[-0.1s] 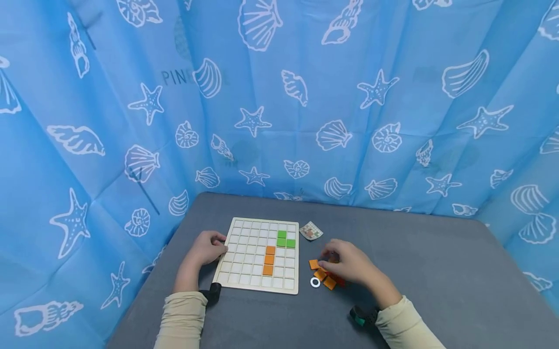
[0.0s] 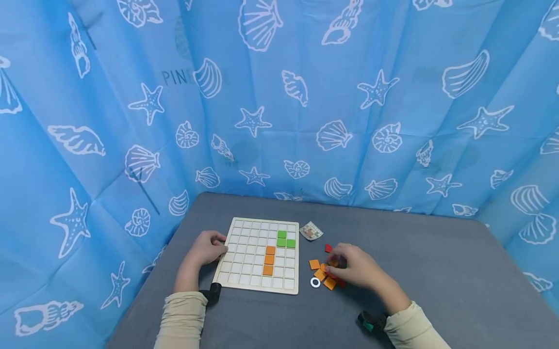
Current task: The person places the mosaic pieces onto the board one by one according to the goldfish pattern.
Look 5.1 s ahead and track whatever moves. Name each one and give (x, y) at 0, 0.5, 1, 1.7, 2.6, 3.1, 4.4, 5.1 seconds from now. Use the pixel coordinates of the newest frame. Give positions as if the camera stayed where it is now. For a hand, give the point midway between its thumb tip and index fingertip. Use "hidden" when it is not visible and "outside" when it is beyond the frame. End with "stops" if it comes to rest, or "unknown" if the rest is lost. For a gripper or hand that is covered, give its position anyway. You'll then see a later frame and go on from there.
red quarter-circle tile: (340, 282) (340, 282) (343, 283) (335, 280) (284, 269) (278, 269) stops
right hand: (331, 267) (343, 283) (346, 286) (339, 282) (287, 273) (282, 274) (314, 253) (352, 253)

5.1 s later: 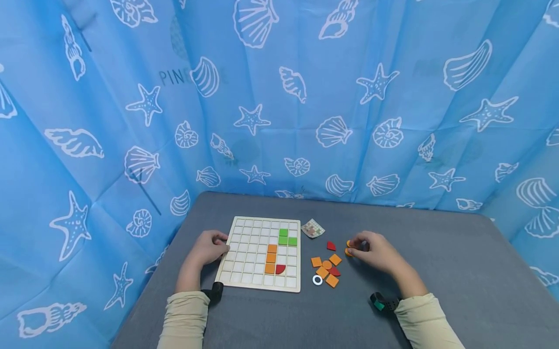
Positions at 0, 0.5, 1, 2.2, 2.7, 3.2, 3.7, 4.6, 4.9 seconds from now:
orange square tile: (335, 259) (335, 259) (335, 260) (328, 254) (294, 248) (267, 246) (263, 245) stops
right hand: (354, 250) (344, 259) (339, 261) (332, 257) (297, 251) (270, 248) (266, 248) (267, 249) (271, 244)

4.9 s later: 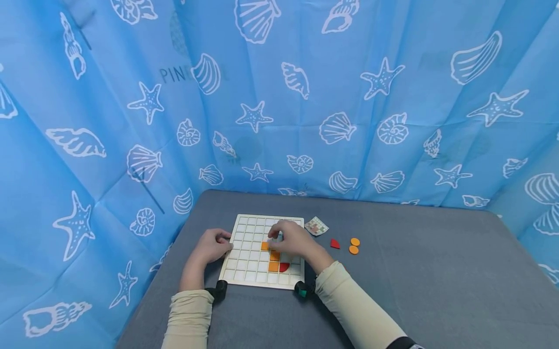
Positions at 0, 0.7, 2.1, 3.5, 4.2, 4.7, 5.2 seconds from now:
orange square tile: (320, 260) (320, 260) (320, 259) (284, 251) (265, 253) stops
right hand: (274, 243) (316, 249) (322, 262) (286, 253) (266, 256) stops

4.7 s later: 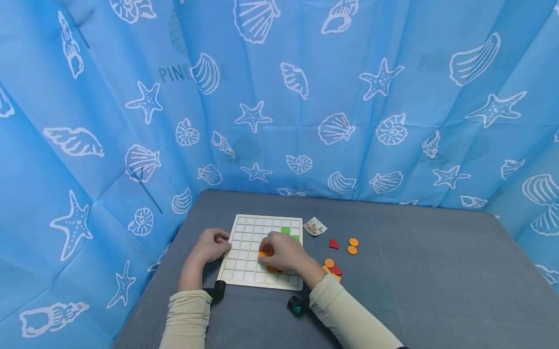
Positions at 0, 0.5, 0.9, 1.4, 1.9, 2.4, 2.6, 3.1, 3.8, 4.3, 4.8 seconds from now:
orange square tile: (323, 271) (323, 271) (323, 271) (323, 271) (323, 271) (324, 271) (324, 272) (323, 270) (320, 263) (319, 262) (283, 259)
right hand: (265, 257) (267, 257) (284, 253) (316, 256) (325, 270) (328, 274) (329, 275) (327, 273) (321, 265) (320, 264) (286, 262)

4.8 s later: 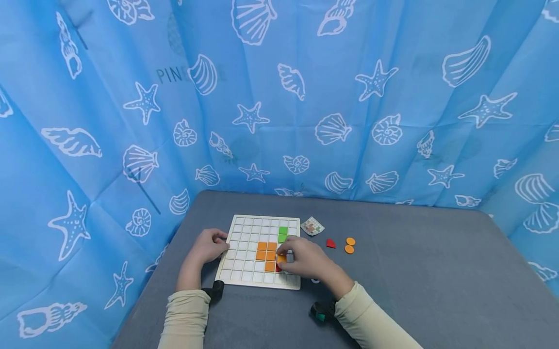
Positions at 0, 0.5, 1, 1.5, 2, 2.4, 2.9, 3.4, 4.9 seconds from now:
orange square tile: (281, 259) (260, 263) stops
red quarter-circle tile: (330, 243) (330, 243) (330, 243) (330, 243) (330, 243) (330, 243) (330, 243) (332, 245) (285, 253)
right hand: (283, 261) (262, 267) (262, 268) (262, 267) (269, 263) (297, 249) (328, 246) (337, 248) (289, 255)

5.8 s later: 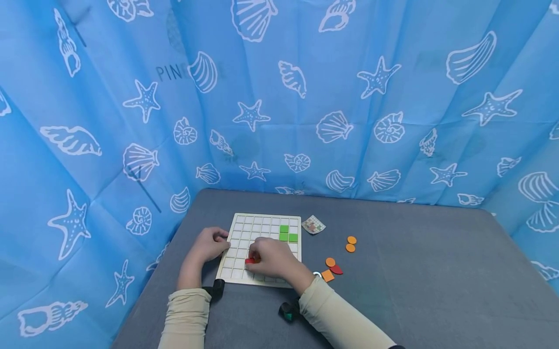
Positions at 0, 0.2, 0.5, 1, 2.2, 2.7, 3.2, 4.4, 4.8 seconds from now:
round black-and-white eye piece: (317, 275) (317, 275) (317, 275) (317, 275) (317, 275) (317, 275) (317, 279) (270, 256) (255, 252)
right hand: (254, 264) (254, 264) (254, 265) (254, 265) (309, 263) (319, 280) (320, 281) (274, 260) (258, 255)

